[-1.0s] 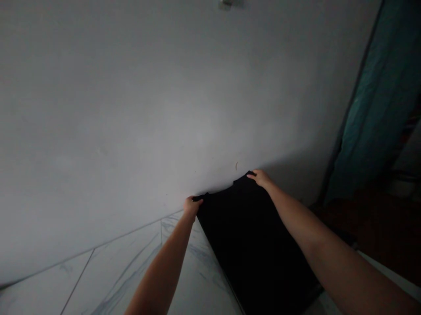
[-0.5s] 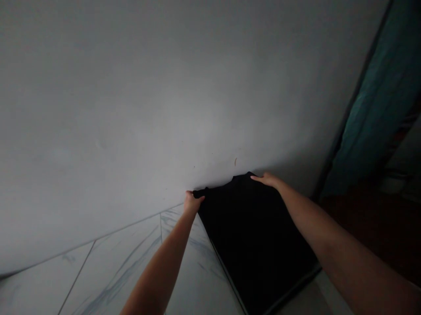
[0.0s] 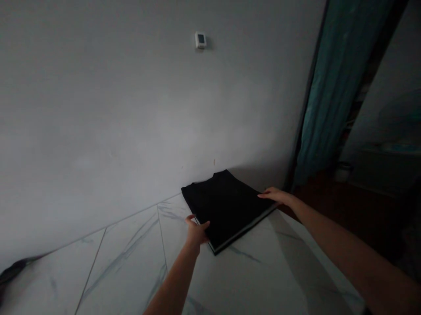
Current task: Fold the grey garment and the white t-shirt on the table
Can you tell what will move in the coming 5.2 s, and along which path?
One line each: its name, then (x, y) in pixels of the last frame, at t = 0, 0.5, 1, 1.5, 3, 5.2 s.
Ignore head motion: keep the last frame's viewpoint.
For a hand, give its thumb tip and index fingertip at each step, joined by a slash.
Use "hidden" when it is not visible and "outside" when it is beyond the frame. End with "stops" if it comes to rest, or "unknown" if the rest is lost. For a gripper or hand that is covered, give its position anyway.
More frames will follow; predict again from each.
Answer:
right hand: (255, 196)/(261, 197) (261, 197)/(264, 198) (232, 211)/(226, 203) (240, 209)/(236, 199) (229, 182)/(233, 179) outside

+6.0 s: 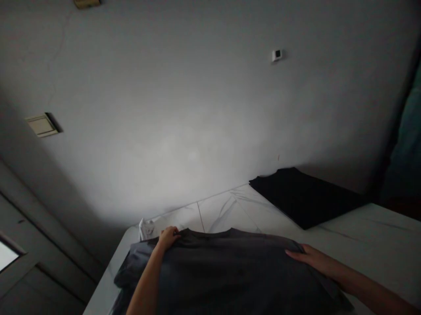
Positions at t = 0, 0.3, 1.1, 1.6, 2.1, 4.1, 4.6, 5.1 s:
grey t-shirt: (227, 278) (217, 282) (215, 300) (279, 239) (228, 207) (185, 168) (230, 217) (222, 232)
left hand: (177, 235)/(178, 233) (161, 213)/(163, 211) unknown
right hand: (283, 250)/(281, 254) (274, 257)/(274, 257) outside/(250, 276) (356, 207)/(296, 199) (295, 128)/(284, 139) outside (253, 155)/(254, 155) (230, 192)/(229, 186)

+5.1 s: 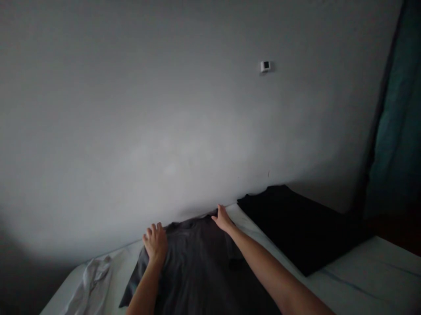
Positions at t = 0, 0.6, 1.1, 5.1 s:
grey t-shirt: (201, 276) outside outside (215, 304)
right hand: (214, 216)/(213, 207) outside unknown

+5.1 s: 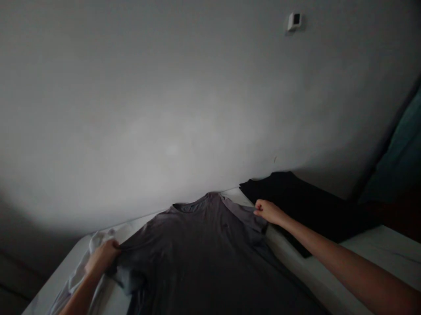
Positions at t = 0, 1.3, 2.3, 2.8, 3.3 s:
left hand: (117, 247)/(118, 249) (221, 210)/(221, 200) (138, 245)/(138, 235) (138, 246)/(136, 236) (143, 313)/(150, 284)
right hand: (256, 211)/(256, 212) (229, 207)/(228, 198) (190, 273)/(193, 247) (184, 272)/(186, 248) (234, 265)/(234, 242)

